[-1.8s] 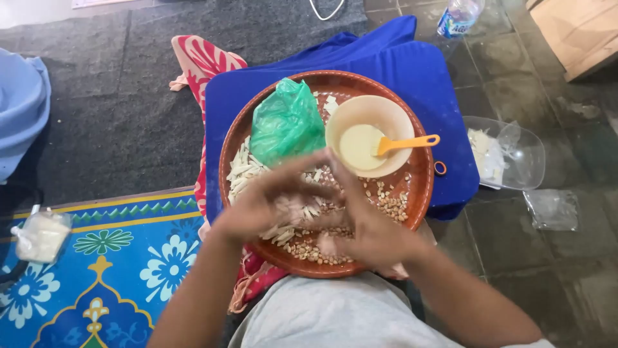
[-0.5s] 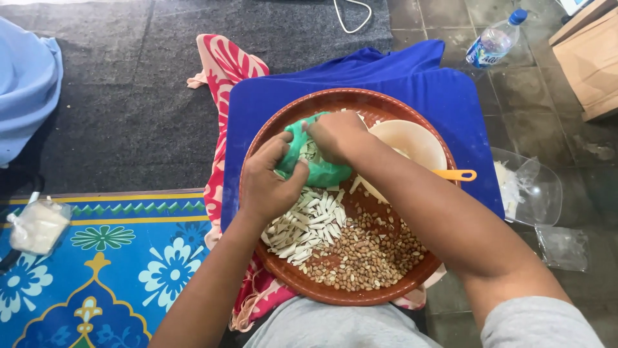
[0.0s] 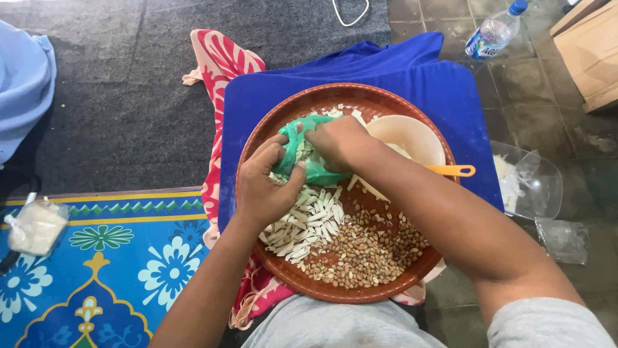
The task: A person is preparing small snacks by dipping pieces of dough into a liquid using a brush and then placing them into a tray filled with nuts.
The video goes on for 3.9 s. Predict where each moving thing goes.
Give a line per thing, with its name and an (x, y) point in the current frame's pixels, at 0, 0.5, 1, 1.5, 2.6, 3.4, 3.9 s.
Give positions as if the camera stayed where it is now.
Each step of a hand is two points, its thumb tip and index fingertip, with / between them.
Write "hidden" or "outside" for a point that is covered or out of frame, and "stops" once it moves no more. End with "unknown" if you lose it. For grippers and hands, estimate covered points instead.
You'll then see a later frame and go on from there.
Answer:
green plastic bag: (309, 153) (312, 151) (313, 151) (309, 151) (319, 146) (241, 158) (241, 158)
small square of dough: hidden hidden hidden hidden (366, 126) (386, 204) (497, 279)
left hand: (298, 165)/(284, 175) (301, 169)/(287, 180) (302, 169)/(287, 180) (297, 163)/(282, 173) (324, 174)/(308, 116) (379, 204)/(396, 183) (469, 284)/(502, 270)
right hand: (330, 159)/(315, 139) (332, 155)/(327, 153) (327, 160)/(324, 155) (317, 160)/(317, 160) (375, 125)/(373, 105) (392, 192)/(391, 171) (604, 261)/outside

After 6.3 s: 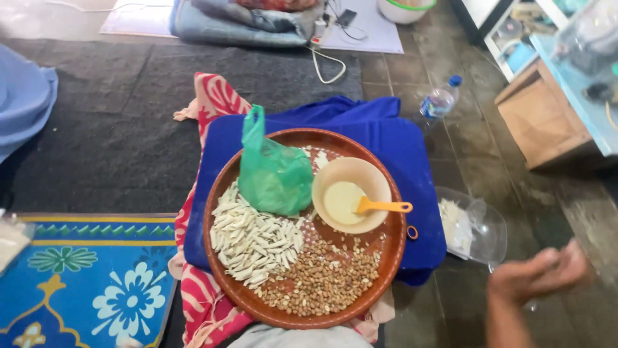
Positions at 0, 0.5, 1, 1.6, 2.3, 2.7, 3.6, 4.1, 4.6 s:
small square of dough: hidden hidden (185, 326) (191, 299) (225, 237) (286, 249) (313, 211) (350, 186) (361, 186)
orange pastry brush: (380, 206) (380, 206) (380, 206) (380, 206) (380, 206) (380, 206) (395, 215) (389, 209) (402, 202)
right hand: (549, 260)/(572, 248) (196, 270)/(181, 266) (153, 323)/(142, 326) (289, 265)/(280, 259) (342, 276)/(340, 267) (322, 285)/(323, 274) (407, 212)/(422, 207) (406, 217)/(403, 209) (422, 217)/(416, 206)

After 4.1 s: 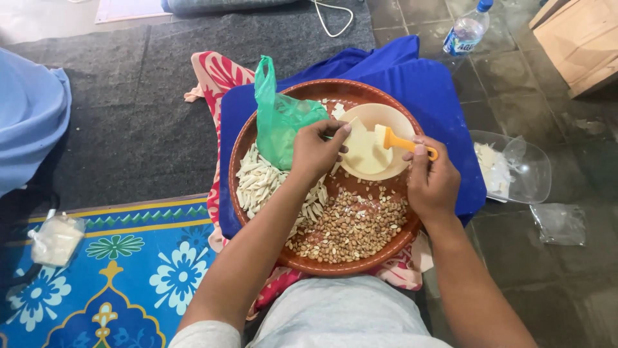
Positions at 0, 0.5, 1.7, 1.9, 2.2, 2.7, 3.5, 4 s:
small square of dough: (355, 132) (366, 130) (369, 127) (366, 124) (372, 135) (371, 130) (356, 136) (346, 140)
orange pastry brush: (403, 144) (416, 132) (411, 125) (411, 141) (413, 131) (416, 138) (419, 134) (407, 141)
left hand: (347, 129)/(345, 127) (357, 127)/(355, 126) (360, 126)/(356, 129) (359, 123)/(356, 125) (363, 133)/(360, 134) (362, 130)/(360, 130) (346, 132)/(345, 128) (338, 144)/(333, 137)
right hand: (421, 148)/(415, 142) (439, 143)/(429, 133) (438, 135)/(426, 127) (438, 147)/(426, 139) (441, 138)/(428, 132) (443, 140)/(430, 135) (454, 129)/(436, 127) (434, 141)/(456, 125)

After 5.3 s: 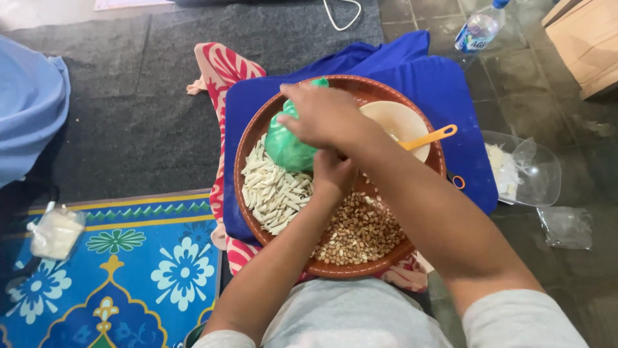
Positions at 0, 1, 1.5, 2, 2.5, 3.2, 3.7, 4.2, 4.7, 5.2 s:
green plastic bag: (290, 140) (305, 130) stops
small square of dough: hidden (355, 140) (361, 141) (372, 157) (376, 156) (377, 156) (376, 160) (359, 154) (341, 149) (356, 161)
orange pastry brush: (425, 140) (425, 140) (425, 140) (425, 140) (425, 140) (425, 140) (425, 140) (425, 140) (415, 139) (415, 151)
cream plastic bowl: (396, 131) (396, 131) (396, 131) (396, 131) (396, 131) (396, 131) (396, 131) (396, 131) (385, 153) (382, 174)
left hand: (352, 133)/(350, 128) (342, 144)/(334, 143) (351, 145)/(346, 143) (364, 162)/(360, 157) (367, 167)/(363, 164) (371, 167)/(369, 160) (369, 169)/(367, 166) (354, 162)/(348, 159) (335, 158)/(328, 155) (350, 170)/(345, 168)
right hand: (286, 122)/(286, 94) (353, 207)/(355, 205) (365, 201)/(367, 195) (400, 169)/(400, 162) (381, 167)/(380, 161) (382, 164)/(382, 160) (387, 171)/(383, 165) (420, 161)/(448, 146) (417, 169)/(426, 140) (421, 170)/(430, 152)

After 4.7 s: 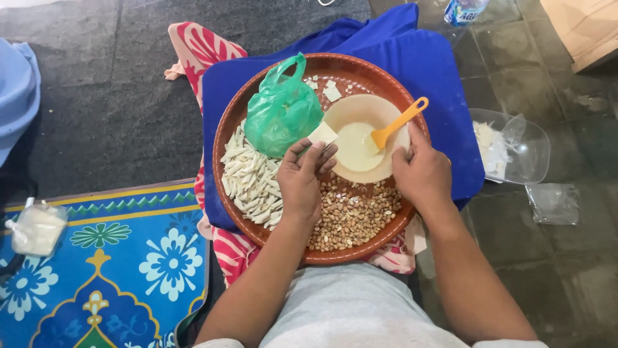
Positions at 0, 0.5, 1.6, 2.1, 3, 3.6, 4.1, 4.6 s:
small square of dough: (323, 135) (337, 148) (360, 159) (359, 159) (369, 162) (370, 153) (369, 152) (365, 147)
orange pastry brush: (398, 123) (397, 136) stops
cream plastic bowl: (365, 138) (361, 161) stops
left hand: (316, 146)/(309, 142) (331, 157)/(327, 155) (350, 176)/(352, 166) (354, 178)/(351, 164) (363, 171)/(363, 163) (363, 154)/(368, 152) (364, 156)/(366, 154) (362, 153)/(362, 151)
right hand: (401, 153)/(411, 123) (405, 155)/(414, 136) (363, 171)/(365, 165) (364, 167)/(366, 162) (371, 169)/(379, 163) (378, 162)/(382, 155) (378, 161)/(381, 154) (372, 156)/(376, 151)

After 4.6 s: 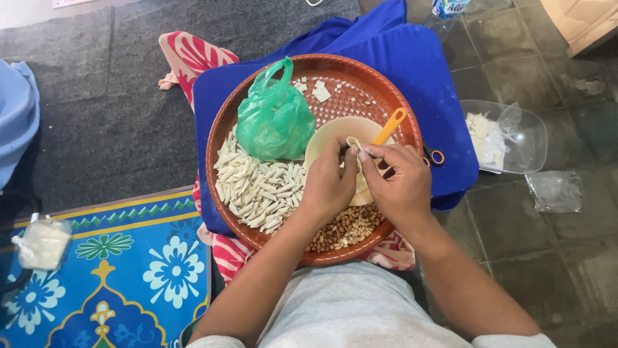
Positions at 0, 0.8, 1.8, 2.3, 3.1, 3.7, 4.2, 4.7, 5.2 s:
small square of dough: (354, 145) (357, 152) (356, 154) (357, 147) (361, 162) (362, 162) (363, 163) (361, 161) (359, 160)
left hand: (352, 151)/(353, 149) (359, 160)/(351, 153) (352, 161)/(350, 160) (358, 159)/(353, 152) (356, 168)/(359, 161) (356, 169)/(357, 163) (358, 170)/(358, 163) (356, 170)/(357, 163) (353, 166)/(355, 161)
right hand: (362, 154)/(365, 148) (371, 162)/(365, 152) (381, 168)/(363, 156) (376, 166)/(360, 151) (385, 175)/(376, 164) (425, 109)/(432, 90) (416, 114)/(425, 98) (416, 116)/(428, 92) (416, 114)/(429, 85)

